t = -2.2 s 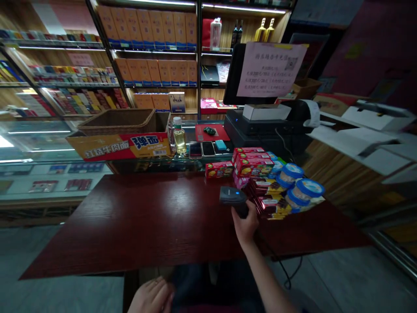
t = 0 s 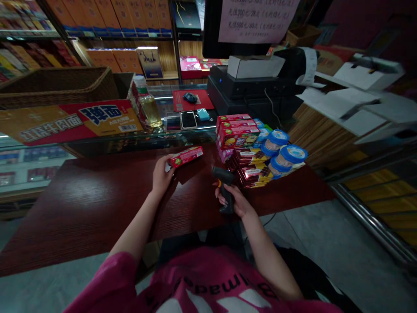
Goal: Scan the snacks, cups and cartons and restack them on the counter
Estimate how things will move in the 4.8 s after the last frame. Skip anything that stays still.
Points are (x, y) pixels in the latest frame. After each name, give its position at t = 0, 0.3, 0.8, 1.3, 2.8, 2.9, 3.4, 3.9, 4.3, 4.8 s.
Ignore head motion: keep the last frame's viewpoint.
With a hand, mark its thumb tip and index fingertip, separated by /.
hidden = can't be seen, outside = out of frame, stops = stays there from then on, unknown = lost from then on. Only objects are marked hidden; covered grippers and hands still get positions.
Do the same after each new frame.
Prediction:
black barcode scanner: (225, 185) (216, 182) (215, 183) (207, 187) (189, 171) (193, 171) (230, 186) (237, 188) (235, 187) (209, 183)
red snack carton: (185, 158) (177, 166) (181, 169) (128, 173) (111, 152) stops
red snack carton: (240, 136) (240, 136) (240, 136) (240, 136) (240, 136) (240, 136) (240, 136) (239, 138) (206, 151) (173, 171)
left hand: (176, 166)/(173, 156) (164, 177)/(164, 168) (168, 178)/(167, 169) (114, 180)/(109, 169) (110, 159)/(112, 148) (113, 160)/(112, 147) (203, 148)/(201, 129) (225, 143)/(219, 132) (191, 161)/(185, 147) (162, 181)/(164, 171)
right hand: (223, 184)/(215, 186) (210, 181)/(211, 182) (208, 184)/(211, 185) (201, 187)/(202, 187) (186, 172)/(183, 169) (189, 173)/(188, 170) (225, 191)/(224, 185) (232, 193)/(231, 186) (229, 193)/(228, 185) (205, 185)/(206, 184)

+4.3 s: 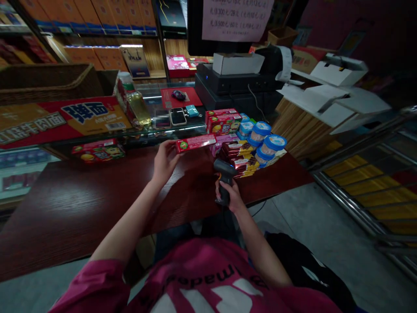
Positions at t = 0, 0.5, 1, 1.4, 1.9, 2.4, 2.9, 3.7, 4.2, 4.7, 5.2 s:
black barcode scanner: (225, 177) (201, 175) (204, 175) (203, 175) (202, 175) (201, 174) (202, 174) (239, 175) (250, 170) (204, 172) (196, 175)
red snack carton: (195, 143) (165, 164) (158, 163) (113, 170) (94, 164) (96, 158) (97, 157) (94, 154) stops
red snack carton: (225, 123) (225, 123) (225, 123) (225, 123) (225, 123) (225, 123) (225, 123) (224, 122) (222, 126) (171, 163) (165, 164)
left hand: (181, 154)/(175, 141) (154, 177)/(155, 167) (147, 175)/(140, 164) (97, 178)/(90, 169) (81, 173)/(67, 161) (96, 167)/(94, 153) (93, 166)/(90, 153) (215, 132)/(208, 118) (213, 133)/(206, 123) (159, 172)/(154, 162) (153, 173)/(148, 163)
right hand: (219, 182)/(219, 176) (196, 176)/(198, 176) (198, 177)/(201, 177) (197, 178)/(200, 177) (196, 178)/(200, 178) (195, 177)/(200, 178) (196, 177)/(200, 177) (232, 177)/(233, 178) (243, 172)/(244, 172) (197, 175)/(200, 175) (191, 176)/(194, 176)

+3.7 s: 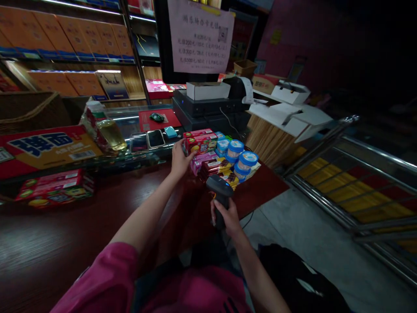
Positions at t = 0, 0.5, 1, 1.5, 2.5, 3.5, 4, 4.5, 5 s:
black barcode scanner: (220, 196) (229, 190) (184, 197) (177, 201) (135, 208) (155, 203) (215, 185) (235, 187) (196, 190)
red snack carton: (201, 143) (199, 147) (150, 190) (143, 192) hidden (47, 207) (43, 204) stops
red snack carton: (197, 134) (197, 134) (197, 134) (197, 134) (197, 134) (197, 134) (197, 134) (197, 140) (156, 170)
left hand: (194, 152)/(186, 140) (191, 155)/(184, 145) (135, 202)/(129, 192) (129, 205)/(121, 194) unknown
right hand: (213, 199)/(215, 199) (223, 193)/(224, 192) (177, 202)/(181, 201) (170, 203)/(175, 202) (129, 211)/(132, 210) (149, 207)/(151, 204) (209, 188)/(210, 188) (231, 190)/(231, 193) (190, 195)/(191, 191)

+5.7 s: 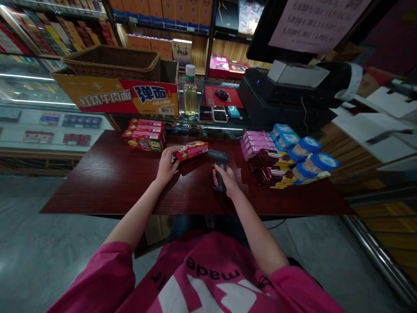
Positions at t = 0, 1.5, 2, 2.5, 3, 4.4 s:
black barcode scanner: (220, 165) (215, 166) (216, 167) (234, 173) (291, 196) (229, 177)
red snack carton: (190, 151) (139, 150) (140, 146) stops
brown and yellow snack packet: hidden hidden hidden hidden (276, 155) (207, 161)
left hand: (178, 159)/(180, 150) (140, 160)/(141, 148) (142, 154)/(144, 143) (173, 160)/(174, 147) (261, 163)/(264, 148) (204, 168)/(202, 151)
right hand: (215, 165)/(216, 166) (211, 167)/(209, 167) (212, 167)/(210, 167) (233, 175)/(231, 175) (285, 198)/(281, 194) (226, 179)/(224, 180)

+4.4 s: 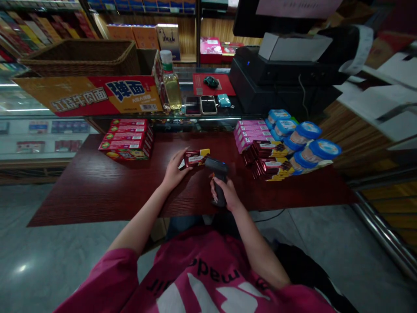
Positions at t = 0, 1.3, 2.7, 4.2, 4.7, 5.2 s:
black barcode scanner: (218, 175) (208, 170) (226, 172) (279, 193) (261, 185) (220, 172)
brown and yellow snack packet: (195, 158) (194, 153) (169, 144) (165, 135) stops
brown and yellow snack packet: hidden hidden hidden (273, 147) (236, 151) (204, 157)
left hand: (192, 166)/(189, 149) (188, 158)/(189, 163) (180, 155)/(172, 144) (260, 157)/(266, 141) (225, 153)/(226, 149) (195, 158)/(197, 157)
right hand: (213, 178)/(214, 178) (202, 174)/(205, 175) (221, 173)/(220, 173) (270, 195)/(269, 193) (255, 187)/(254, 186) (214, 175)/(215, 175)

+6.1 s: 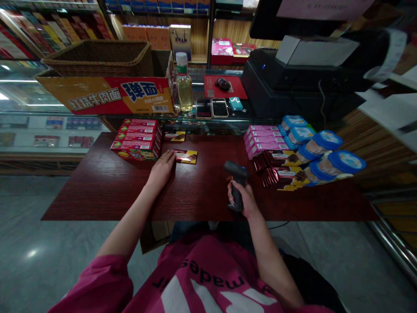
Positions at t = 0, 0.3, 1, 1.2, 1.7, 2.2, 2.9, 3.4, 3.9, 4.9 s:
black barcode scanner: (237, 180) (236, 180) (232, 177) (237, 178) (300, 204) (297, 205) (230, 177) stops
brown and yellow snack packet: (184, 156) (183, 156) (172, 147) (174, 147) (175, 146) (175, 146) (175, 146) (175, 146) (175, 146) hidden
brown and yellow snack packet: hidden hidden hidden hidden (285, 158) (259, 169) (213, 157) (213, 159) (182, 146) (178, 145)
left hand: (171, 164)/(180, 155) (190, 172)/(189, 159) (182, 160)/(177, 149) (186, 160)/(182, 149) (269, 183)/(284, 169) (246, 173)/(248, 168) (208, 159)/(208, 157) (207, 161)/(208, 158) (173, 152)/(179, 145) (188, 154)/(183, 142)
right hand: (231, 182)/(230, 180) (231, 182)/(229, 180) (228, 179)/(226, 177) (233, 180)/(231, 178) (291, 205)/(288, 201) (289, 208)/(284, 203) (225, 178)/(225, 180) stops

